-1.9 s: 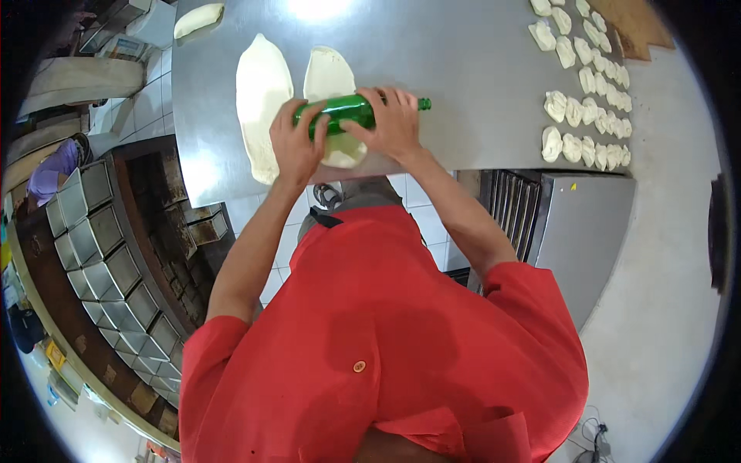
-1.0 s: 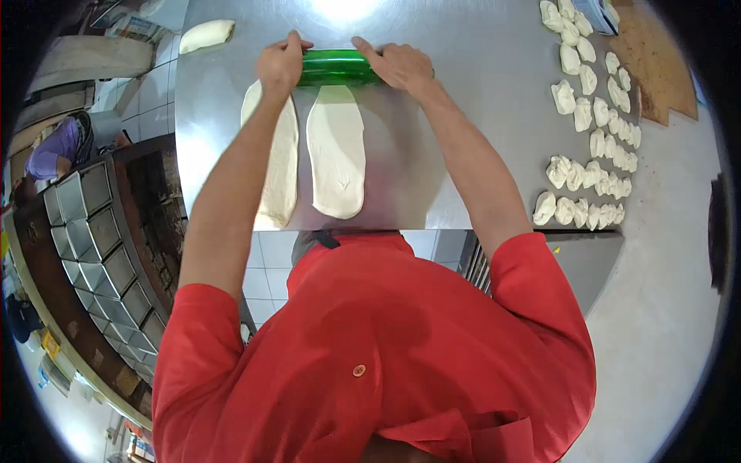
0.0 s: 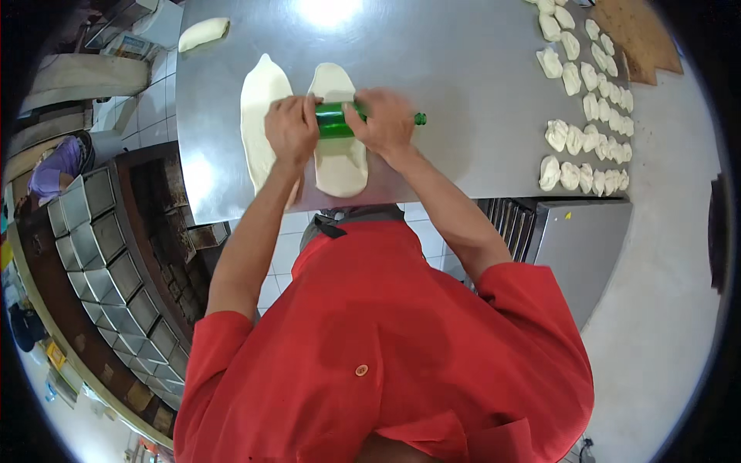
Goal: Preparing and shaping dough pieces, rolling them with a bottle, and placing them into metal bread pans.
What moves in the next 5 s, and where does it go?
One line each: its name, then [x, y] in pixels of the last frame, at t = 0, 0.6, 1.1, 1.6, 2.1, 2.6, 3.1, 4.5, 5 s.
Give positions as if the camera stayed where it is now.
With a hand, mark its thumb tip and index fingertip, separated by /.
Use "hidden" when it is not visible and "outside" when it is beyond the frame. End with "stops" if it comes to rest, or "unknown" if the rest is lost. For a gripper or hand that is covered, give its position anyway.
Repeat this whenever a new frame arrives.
green glass bottle: [340, 119] [342, 75] [347, 100] [352, 180] [335, 73] [343, 92] [359, 184] [308, 144] [277, 190]
pale dough piece: [549, 63] [549, 63] [549, 63] [549, 63] [549, 63] [549, 63] [549, 63] [499, 129] [634, 221]
left hand: [315, 104]/[317, 105] [305, 56]/[304, 68] [318, 81]/[319, 88] [326, 190]/[325, 177] [292, 36]/[296, 43] [311, 67]/[311, 77] [330, 207]/[338, 197] [337, 167]/[310, 148] [307, 207]/[289, 190]
right hand: [350, 112]/[360, 95] [356, 54]/[374, 70] [354, 85]/[385, 104] [354, 190]/[371, 158] [335, 44]/[366, 68] [346, 75]/[383, 94] [366, 199]/[378, 173] [508, 120]/[491, 108] [616, 156]/[673, 174]

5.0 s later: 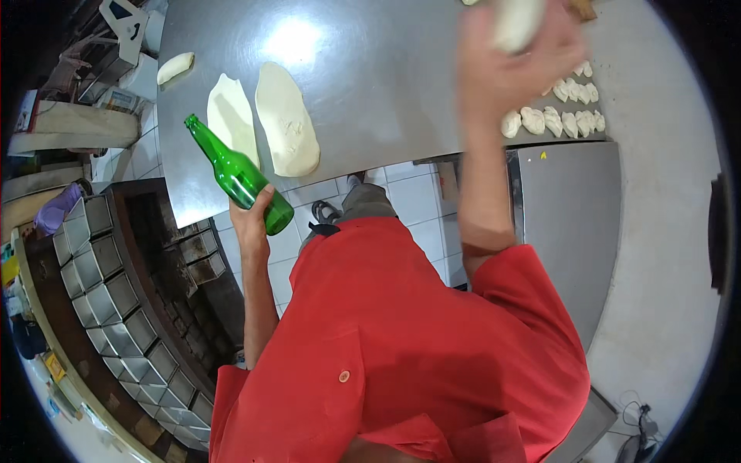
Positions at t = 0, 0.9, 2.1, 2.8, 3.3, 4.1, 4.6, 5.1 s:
green glass bottle: [241, 179] [258, 181] [341, 68] [367, 134] [357, 75] [351, 82] [372, 161] [346, 78]
pale dough piece: [518, 23] [349, 121] [347, 110] [350, 96] [356, 114] [350, 116] [348, 108] [348, 108]
left hand: [267, 189]/[253, 181] [284, 200]/[255, 183] [306, 49]/[310, 63] [351, 149]/[349, 133] [337, 88]/[336, 84] [316, 72]/[318, 71] [351, 179]/[348, 166] [315, 55]/[314, 58]
right hand: [502, 17]/outside [334, 82]/[348, 63] [341, 57]/[373, 82] [372, 151]/[376, 118] [358, 83]/[362, 74] [364, 79]/[384, 85] [380, 171]/[391, 142] [347, 53]/[355, 54]

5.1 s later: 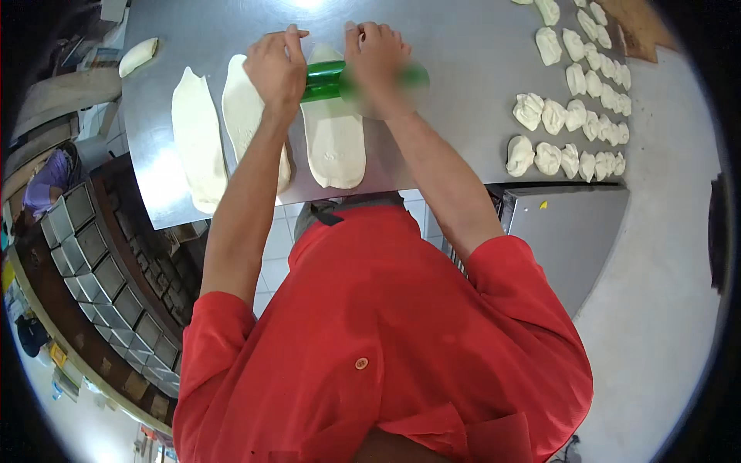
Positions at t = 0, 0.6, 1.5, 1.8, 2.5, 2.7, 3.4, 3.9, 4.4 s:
green glass bottle: [336, 80] [332, 32] [447, 27] [445, 26] [440, 35] stops
pale dough piece: [333, 130] [333, 130] [333, 130] [333, 130] [333, 103] [332, 104] [326, 75] [322, 53] [319, 20]
left hand: [301, 46]/[300, 46] [305, 11]/[301, 13] [411, 62]/[407, 19] [325, 181]/[322, 153] [325, 129]/[308, 110] [331, 149]/[313, 125] [295, 71]/[282, 57] [303, 61]/[297, 46] [295, 15]/[302, 7]
right hand: [343, 43]/[355, 42] outside [416, 39]/[442, 21] [415, 42]/[445, 25] [349, 119]/[363, 106] [344, 152]/[353, 131] [351, 64]/[359, 40] [347, 59]/[350, 41] [349, 13]/[351, 3]

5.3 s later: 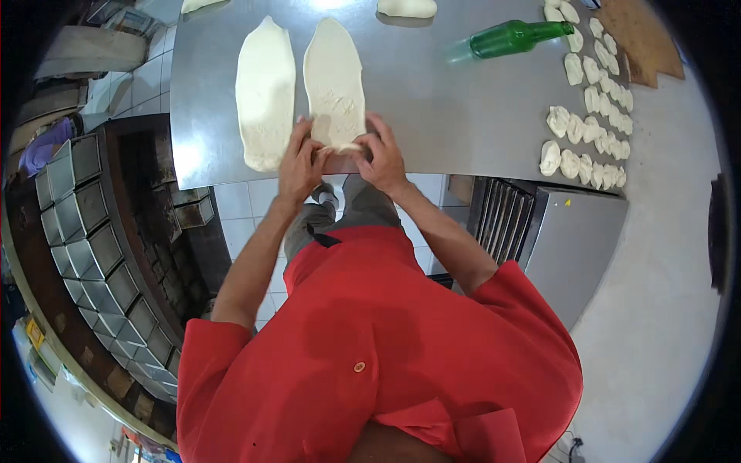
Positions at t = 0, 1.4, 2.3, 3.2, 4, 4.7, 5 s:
pale dough piece: [333, 90] [336, 64] [331, 13] [327, 6] stops
pale dough piece: [265, 95] [265, 95] [265, 95] [273, 94] [272, 81] [270, 63] [266, 44]
left hand: [333, 156]/[332, 141] [332, 88]/[329, 70] [320, 7]/[324, 4] [268, 165]/[263, 138] [272, 118]/[258, 96] [268, 99]/[251, 77] [253, 36]/[245, 23]
right hand: [349, 151]/[360, 124] [346, 88]/[347, 70] [338, 7]/[337, 5] [303, 158]/[302, 131] [283, 135]/[295, 109] [282, 95]/[293, 70] [280, 43]/[285, 26]

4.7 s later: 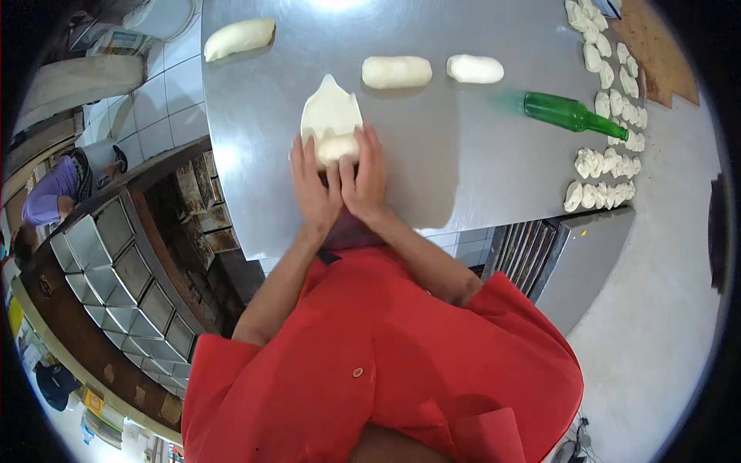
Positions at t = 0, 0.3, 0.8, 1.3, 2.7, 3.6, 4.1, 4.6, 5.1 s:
pale dough piece: [332, 130] [326, 107] [316, 76] [308, 85] [248, 142] [274, 350] [341, 349] [366, 331] [323, 407]
rolled dough log: [239, 38] [239, 38] [239, 38] [239, 38] [204, 49] [257, 235] [220, 406] [228, 442] [221, 413]
left hand: [330, 164]/[307, 138] [303, 90]/[286, 69] [296, 48]/[309, 51] [291, 84]/[287, 71] [204, 144]/[226, 121] [268, 363]/[262, 354] [349, 359]/[339, 351] [379, 335]/[369, 330] [328, 412]/[324, 406]
right hand: [344, 160]/[353, 131] [336, 100]/[337, 75] [319, 53]/[322, 43] [313, 89]/[322, 62] [230, 46]/[234, 9] [253, 160]/[248, 173] [210, 360]/[224, 353] [224, 418]/[215, 410] [218, 378]/[211, 374]

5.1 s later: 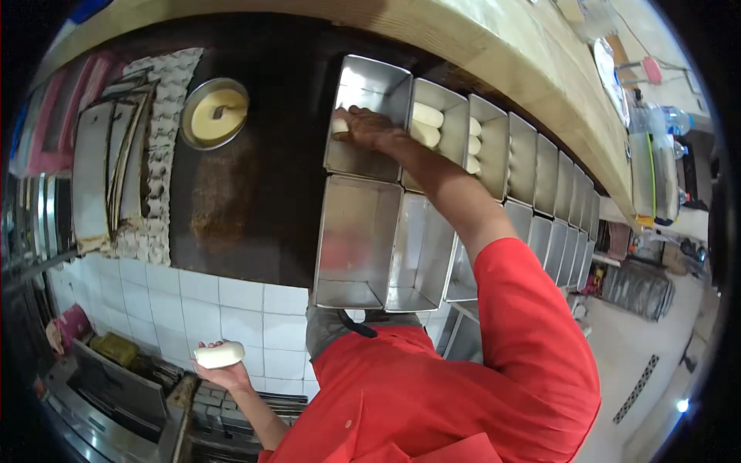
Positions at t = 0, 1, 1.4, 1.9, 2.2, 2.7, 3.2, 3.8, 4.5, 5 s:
pale dough piece: [219, 354] [252, 266] [388, 159] [389, 148] [369, 159] [354, 141] [354, 141] [338, 142] hidden hidden
rolled dough log: [342, 123] [378, 124] [378, 124] [378, 124] [378, 124] [347, 150] [343, 156] [367, 155] stops
left hand: [192, 357]/[198, 341] [202, 258]/[226, 240] [307, 170]/[305, 141] [245, 201]/[241, 191] [245, 204]/[242, 193] [246, 204]/[243, 194] [244, 205]/[241, 194] [247, 203]/[241, 192] [243, 196]/[239, 186] [216, 223]/[213, 221]
right hand: [339, 134]/[343, 118] [358, 159]/[345, 127] [412, 131]/[365, 142] [389, 133]/[358, 138] [353, 163]/[359, 141] [343, 179]/[334, 161] [340, 179]/[335, 161] [344, 150]/[353, 142] [336, 143]/[346, 137] [467, 327]/[472, 316]

